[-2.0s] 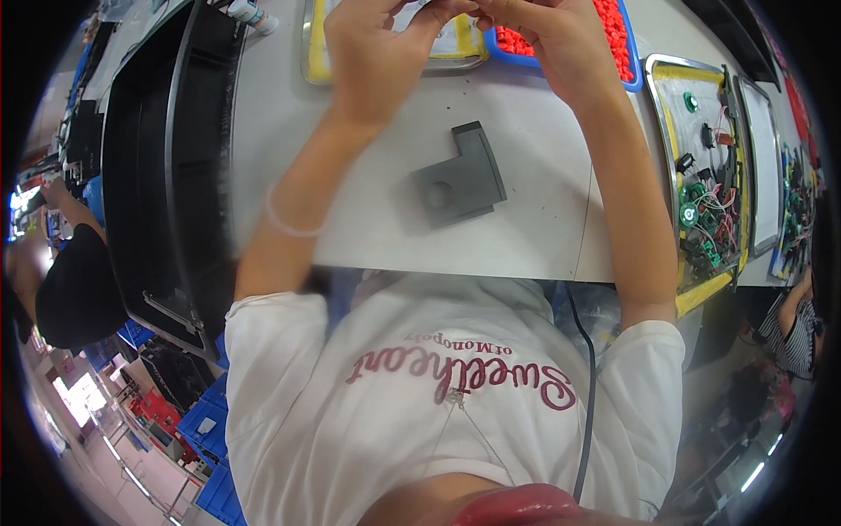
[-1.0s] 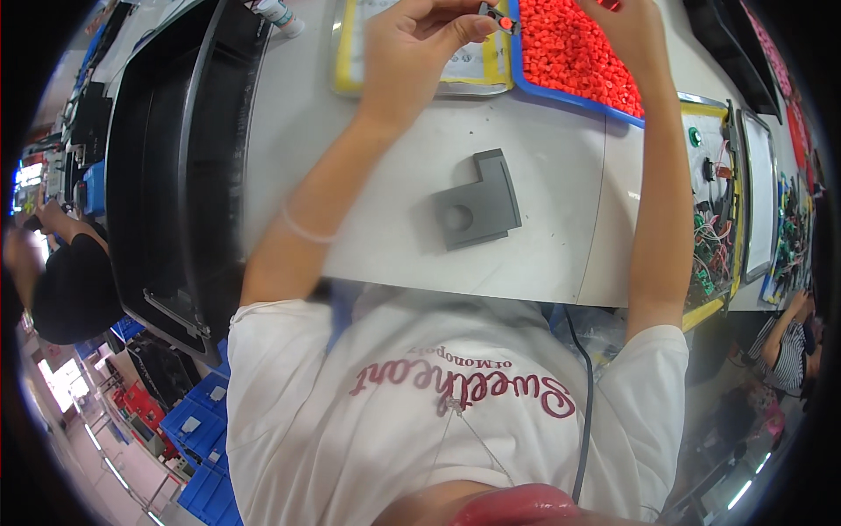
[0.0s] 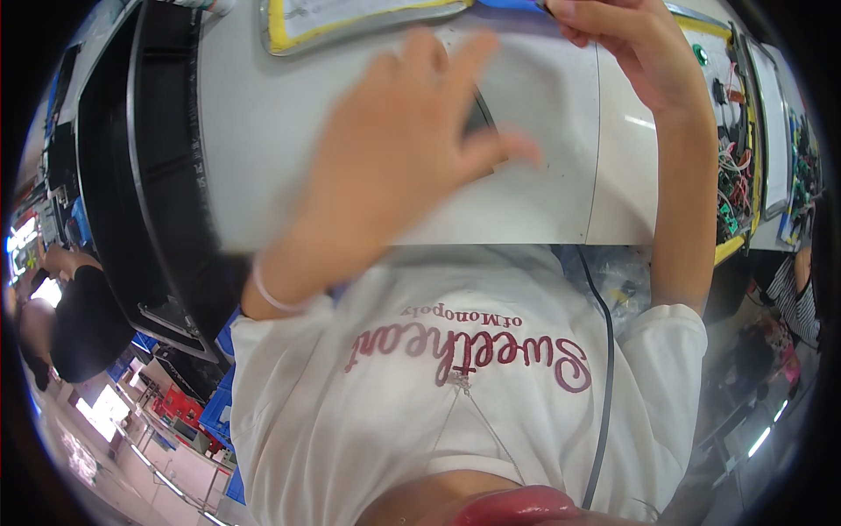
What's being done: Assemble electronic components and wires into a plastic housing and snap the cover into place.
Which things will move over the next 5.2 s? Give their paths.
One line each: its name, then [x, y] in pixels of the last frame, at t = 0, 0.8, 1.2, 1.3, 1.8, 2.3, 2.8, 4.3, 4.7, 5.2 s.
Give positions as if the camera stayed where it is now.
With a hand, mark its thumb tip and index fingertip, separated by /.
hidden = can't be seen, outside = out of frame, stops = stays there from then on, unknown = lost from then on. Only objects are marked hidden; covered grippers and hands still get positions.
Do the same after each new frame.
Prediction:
gray plastic housing: [478, 121] [429, 138] [453, 149] [448, 152] [451, 179] [427, 152] [416, 172] [457, 177] [447, 157] [415, 130]
small gray holder with red buttons: [544, 7] [591, 145] [591, 129] [557, 117] [551, 114] [548, 146] [521, 168] [514, 170] [521, 154] [474, 124]
left hand: [492, 123]/[475, 49] [295, 100]/[398, 30] [295, 106]/[441, 39] [266, 142]/[451, 51] [303, 126]/[484, 77] [288, 120]/[417, 63] [375, 170]/[373, 132] [321, 279]/[469, 99] [372, 220]/[446, 61] [345, 111]/[408, 43]
right hand: [552, 1]/outside [605, 161]/[595, 119] [595, 134]/[597, 91] [561, 127]/[570, 85] [547, 125]/[558, 94] [576, 154]/[559, 122] [529, 174]/[534, 149] [548, 202]/[542, 180] [572, 176]/[577, 158] [741, 88]/[740, 81]

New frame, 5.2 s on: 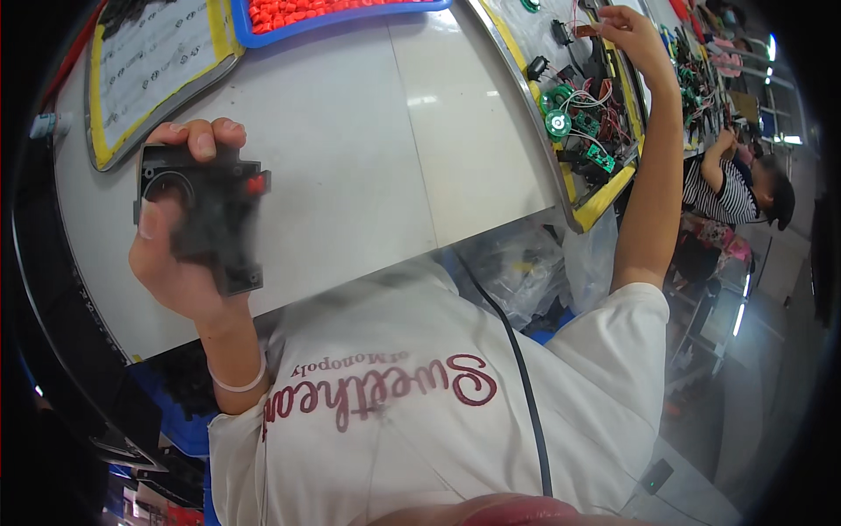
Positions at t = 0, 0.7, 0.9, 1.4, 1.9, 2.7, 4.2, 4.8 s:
gray plastic housing: [210, 210] [205, 205] [201, 208] [213, 222] [203, 236] [171, 291] [226, 355] [294, 273]
small gray holder with red buttons: [256, 183] [254, 186] [248, 191] [250, 196] [228, 194] [199, 285] hidden hidden
wired circuit assembly with green speaker: [568, 29] [669, 16] [559, 64] [451, 147] [292, 209] [326, 184] [235, 233] [268, 221]
long curved gray plastic cover: hidden [597, 33] [479, 71] [404, 166] [362, 215] [388, 194] [144, 273] [206, 262]
left hand: [135, 228]/[179, 127] [137, 205]/[183, 126] [133, 210]/[174, 132] [112, 204]/[172, 132] [94, 250]/[110, 212] [107, 318]/[128, 220] [169, 397]/[162, 185] [352, 337]/[263, 197]
right hand: [593, 22]/[593, 16] [713, 18]/outside [618, 11]/outside [521, 105]/[472, 64] [310, 187]/[303, 142] [338, 160]/[311, 143] [330, 230]/[326, 239] [321, 194]/[322, 175]

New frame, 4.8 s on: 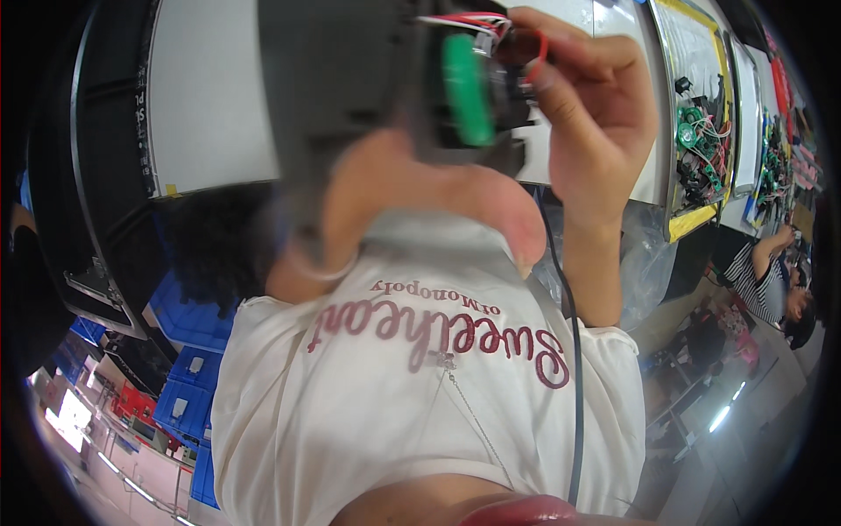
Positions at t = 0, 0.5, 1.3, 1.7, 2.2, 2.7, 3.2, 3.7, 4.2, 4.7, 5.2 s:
gray plastic housing: [493, 118] [504, 99] [484, 99] [481, 102] [484, 96] [493, 104] [483, 94] [485, 94] [488, 91] [489, 98] [494, 84]
wired circuit assembly with green speaker: [480, 59] [490, 115] [499, 107] [487, 118] [477, 129] [485, 137] [494, 137] [491, 111] [498, 119] [501, 120] [504, 104]
long curved gray plastic cover: [335, 92] [484, 176] [575, 117] [591, 87] [457, 182] [457, 182] [457, 182] [457, 182] [458, 174] [587, 65] [558, 90]
left hand: [513, 220]/[499, 31] [482, 20]/[478, 2] [482, 41]/[474, 42] [484, 42]/[477, 40] [485, 43]/[474, 38] [490, 49]/[480, 44] [484, 43]/[474, 37] [486, 44]/[477, 39] [487, 43]/[476, 38] [487, 46]/[479, 42] [486, 39]/[474, 35]
right hand: [546, 65]/[561, 48] [529, 52]/[504, 10] [596, 157]/[588, 125] [641, 172]/[629, 80] [520, 230]/[503, 184] [553, 55]/[542, 37] [496, 166]/[504, 132] [488, 127]/[515, 102] [465, 196]/[437, 165] [602, 87]/[615, 57] [467, 182]/[476, 145]

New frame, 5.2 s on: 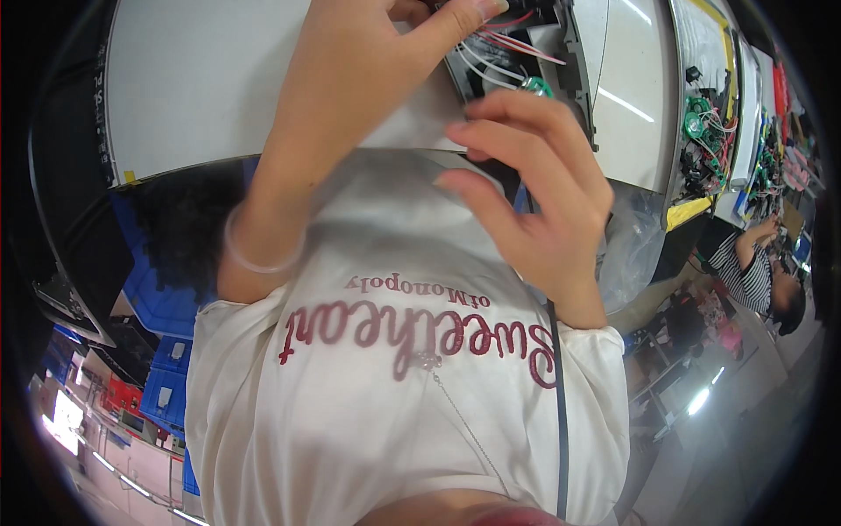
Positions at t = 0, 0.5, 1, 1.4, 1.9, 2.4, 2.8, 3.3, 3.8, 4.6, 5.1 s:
gray plastic housing: [502, 50] [498, 56] [494, 69] [486, 92] [484, 118] [494, 129] [486, 130] [483, 128] [481, 113] [491, 117] [498, 122]
wired circuit assembly with green speaker: [515, 72] [463, 118] [451, 118] [436, 134] [503, 98] [518, 115] [510, 115] [508, 113] [443, 109] [463, 127] [466, 138]
long curved gray plastic cover: [576, 63] [576, 63] [566, 78] [552, 102] [524, 167] [561, 189] [542, 205] [525, 210] [515, 210] [510, 208] [523, 208]
left hand: outside [497, 4]/outside [495, 8]/[479, 3] [483, 35]/[471, 21] [483, 46]/[470, 30] [503, 63]/[491, 41] [500, 66]/[487, 52] [498, 64]/[477, 58] [399, 124]/[392, 110] [465, 115]/[458, 105] [465, 148]/[447, 86]
right hand: [464, 158]/[479, 116] [470, 164]/[469, 127] [608, 74]/[571, 43] [543, 182]/[544, 88] [530, 169]/[538, 142] [536, 182]/[571, 175] [513, 198]/[529, 199] [541, 200]/[544, 176] [547, 83]/[551, 52] [524, 69]/[527, 48] [522, 69]/[527, 50]

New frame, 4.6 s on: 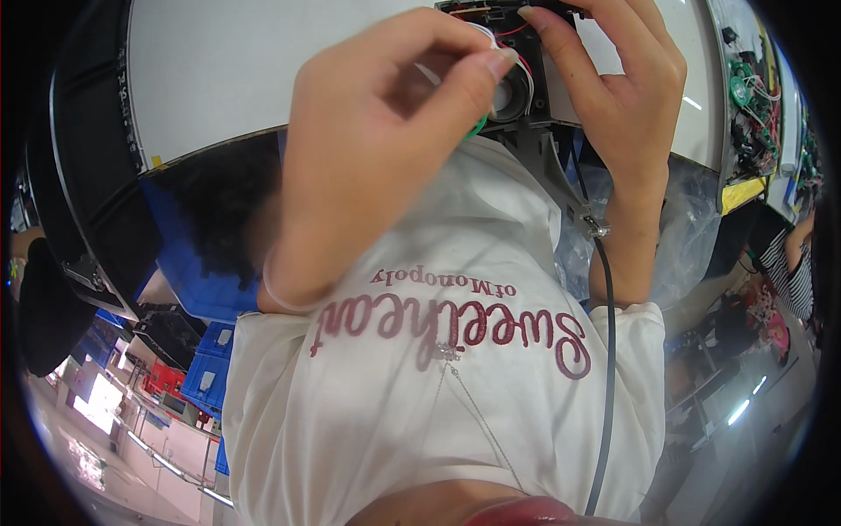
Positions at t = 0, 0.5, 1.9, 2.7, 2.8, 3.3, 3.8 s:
gray plastic housing: [518, 68] [525, 72] [486, 55] [490, 68] [488, 65] [496, 61] [496, 60]
wired circuit assembly with green speaker: [486, 79] [489, 88] [503, 84] stops
long curved gray plastic cover: [547, 168] [562, 168] [542, 174] [554, 184] [553, 180] [552, 178] [555, 191]
left hand: [483, 62]/[479, 56] [489, 99]/[460, 34] [501, 130]/[493, 92] [494, 136]/[501, 98] [492, 133]/[501, 97] [483, 126]/[505, 94] [482, 118]/[507, 70]
right hand: [546, 15]/outside [544, 14]/outside [535, 4]/outside [535, 88]/[531, 43] [544, 89]/[534, 42] [563, 34]/outside [542, 30]/[552, 12]

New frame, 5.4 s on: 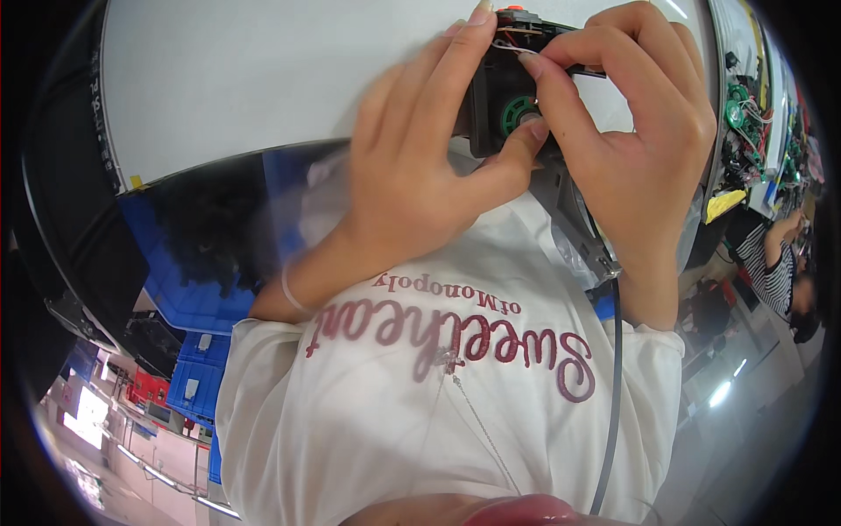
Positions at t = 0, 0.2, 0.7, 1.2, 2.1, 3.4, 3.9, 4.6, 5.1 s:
gray plastic housing: [510, 76] [513, 81] [514, 74] [526, 80] [521, 79] [519, 77] [517, 75] [531, 80] [507, 73]
long curved gray plastic cover: [573, 213] [568, 209] [567, 218] [573, 220] [565, 219] [568, 219] [565, 216] [560, 207] [533, 215]
left hand: [499, 144]/[521, 114] [502, 140]/[521, 114] [513, 144]/[531, 133] [513, 143]/[517, 141] [506, 148]/[523, 134] [502, 143]/[520, 131] [480, 143]/[521, 127] [509, 148]/[528, 132] [476, 148]/[515, 128]
right hand: [555, 63]/[593, 64] [563, 71]/[587, 76] [578, 126]/[551, 90] [602, 142]/[557, 89] [603, 152]/[553, 82] [606, 145]/[549, 84] [559, 137]/[546, 90] [653, 220]/[625, 166] [607, 173]/[606, 158]

